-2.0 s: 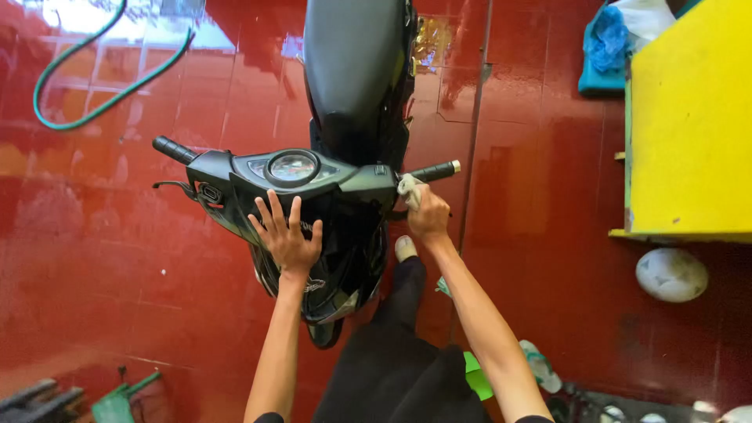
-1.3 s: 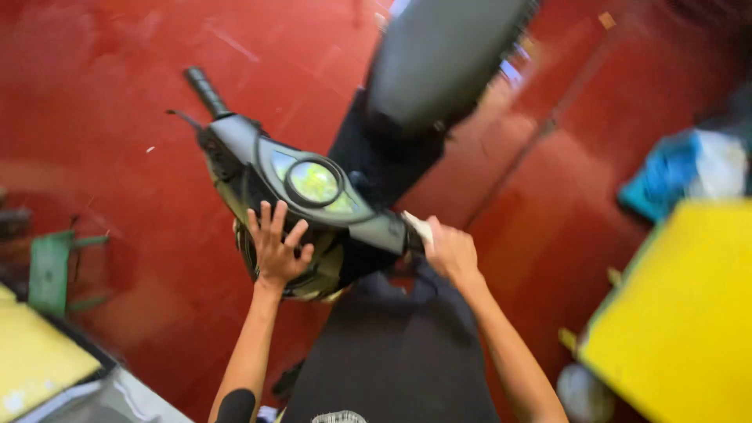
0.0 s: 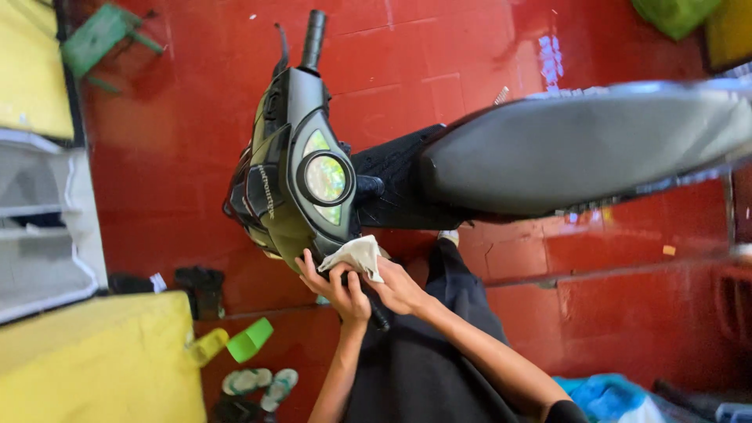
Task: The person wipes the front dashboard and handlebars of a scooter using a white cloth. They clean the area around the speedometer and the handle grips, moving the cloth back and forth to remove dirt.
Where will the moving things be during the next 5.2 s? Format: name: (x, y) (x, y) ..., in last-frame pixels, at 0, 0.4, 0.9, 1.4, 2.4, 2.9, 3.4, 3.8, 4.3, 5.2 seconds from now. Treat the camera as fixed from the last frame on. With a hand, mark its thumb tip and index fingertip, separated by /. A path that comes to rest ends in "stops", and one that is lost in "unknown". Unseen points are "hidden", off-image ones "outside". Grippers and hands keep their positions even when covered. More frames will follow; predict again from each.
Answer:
white cloth: (356, 256) (381, 264) (361, 278) (336, 260) (414, 283) (418, 277) (411, 240) (403, 198) (346, 190) (308, 191)
left hand: (356, 271)/(353, 271) (392, 268)/(352, 260) (364, 274)/(339, 279) (335, 261)/(315, 277) (413, 285)/(401, 280) (434, 248)/(426, 237) unknown
right hand: (363, 275)/(359, 277) (392, 267)/(387, 278) (364, 271)/(350, 255) (485, 230)/(483, 231) (484, 216)/(489, 197) (472, 176)/(472, 169) (406, 158)/(378, 161) (411, 188)/(371, 199) (334, 177)/(310, 157) (335, 222)/(303, 222)

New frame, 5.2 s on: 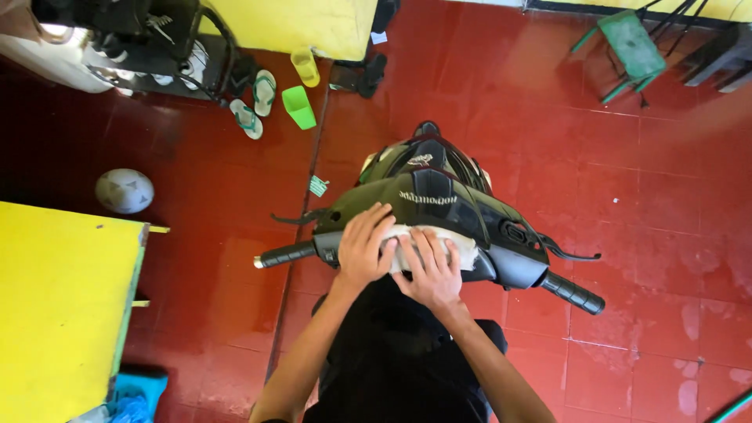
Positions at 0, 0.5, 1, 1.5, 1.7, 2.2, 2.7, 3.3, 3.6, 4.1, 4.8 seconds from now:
white cloth: (430, 248) (426, 251) (427, 261) (454, 305) (427, 263) (426, 269) (431, 298) (433, 288) (452, 306) (465, 273) (546, 316)
left hand: (396, 239)/(395, 215) (391, 239)/(383, 233) (400, 238)/(395, 241) (391, 253)/(388, 230) (384, 263)/(381, 240) outside outside (399, 266)/(406, 241) (396, 281)/(406, 242) (396, 267)/(402, 257) (406, 270)/(397, 246)
right hand: (394, 261)/(401, 233) (389, 274)/(406, 240) (384, 274)/(410, 246) (444, 302)/(456, 279) (410, 267)/(394, 244) (409, 286)/(400, 254) (418, 288)/(440, 271) (408, 300)/(407, 270) (446, 309)/(453, 285) (441, 288)/(443, 253) (527, 318)/(561, 309)

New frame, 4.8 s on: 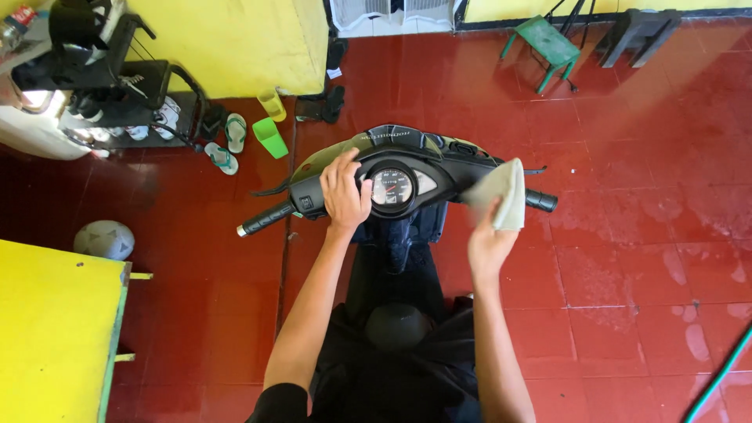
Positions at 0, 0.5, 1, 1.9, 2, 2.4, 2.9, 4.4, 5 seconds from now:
white cloth: (501, 194) (419, 194) (528, 193) (443, 215) (434, 217) (426, 227) (416, 184) (363, 140) (343, 162)
left hand: (372, 178)/(361, 163) (371, 179)/(362, 149) (366, 168)/(362, 149) (366, 172)/(363, 150) (367, 172)/(363, 150) (368, 172)/(365, 149) (383, 185)/(372, 150) (317, 174)/(316, 166) (300, 182)/(294, 154)
right hand: (486, 204)/(510, 181) (405, 227)/(408, 176) (532, 197)/(551, 195) (458, 199)/(452, 204) (458, 188)/(446, 191) (448, 210)/(450, 214) (392, 202)/(392, 162) (338, 160)/(346, 153) (352, 172)/(355, 169)

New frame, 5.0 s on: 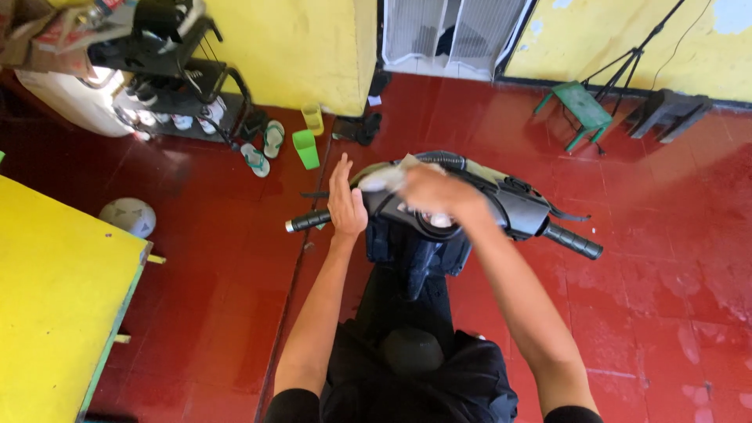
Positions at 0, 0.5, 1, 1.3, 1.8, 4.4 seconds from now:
white cloth: (397, 176) (468, 120) (453, 177) (414, 292) (434, 343) (431, 336)
left hand: (355, 188)/(352, 160) (361, 185)/(367, 174) (354, 186)/(362, 175) (405, 278)/(415, 267) (432, 330)/(431, 322) (428, 326)/(419, 308)
right hand: (405, 187)/(406, 185) (457, 131)/(459, 126) (442, 205)/(450, 199) (422, 296)/(432, 302) (504, 391)/(504, 381) unknown

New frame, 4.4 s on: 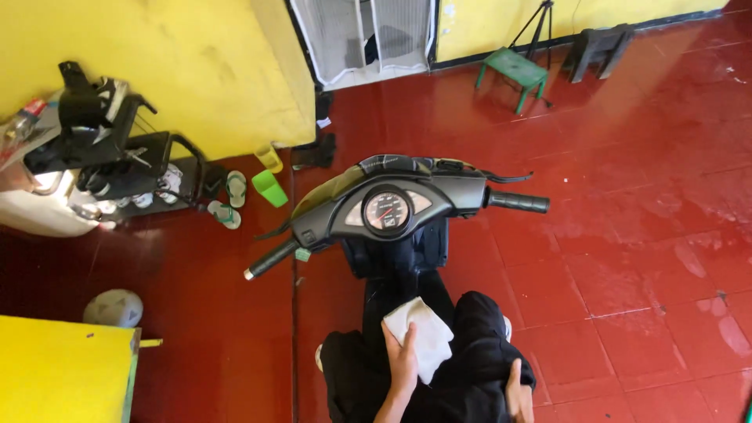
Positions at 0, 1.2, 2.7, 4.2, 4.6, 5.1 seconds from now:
white cloth: (421, 336) (411, 333) (396, 305) (392, 308) (392, 296) (404, 300)
small white spray bottle: hidden hidden (495, 272) (516, 307) (463, 264) (460, 263)
left hand: (415, 327)/(403, 312) (402, 325)/(390, 312) (392, 299)/(374, 287) (387, 302)/(374, 290) (381, 286)/(373, 278) (398, 292)/(382, 283)

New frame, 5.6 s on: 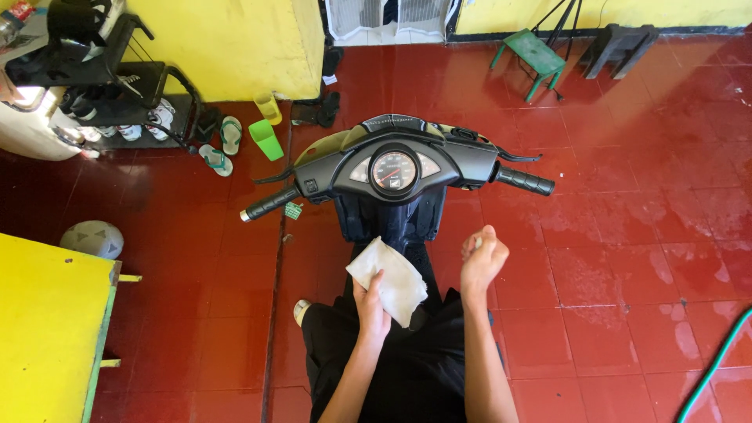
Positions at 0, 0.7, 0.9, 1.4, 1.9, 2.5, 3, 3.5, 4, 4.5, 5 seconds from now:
small white spray bottle: (479, 244) (476, 262) (457, 264) (428, 266) (416, 268) (480, 261) (481, 269) (516, 268) (541, 267) (539, 275) (476, 244)
left hand: (383, 271)/(370, 261) (385, 276)/(372, 266) (381, 281)/(369, 271) (375, 284)/(361, 273) (375, 284)/(359, 273) (377, 283)/(364, 273) (381, 281)/(367, 271) (381, 280)/(368, 269) (382, 280)/(369, 268) (381, 284)/(374, 271) (379, 283)/(366, 272)
right hand: (490, 226)/(468, 251) (485, 247)/(468, 274) (462, 248)/(449, 277) (428, 249)/(424, 281) (414, 250)/(412, 285) (489, 248)/(473, 269) (490, 252)/(474, 278) (527, 251)/(505, 271) (560, 255)/(531, 274) (554, 264)/(530, 280) (483, 221)/(467, 248)

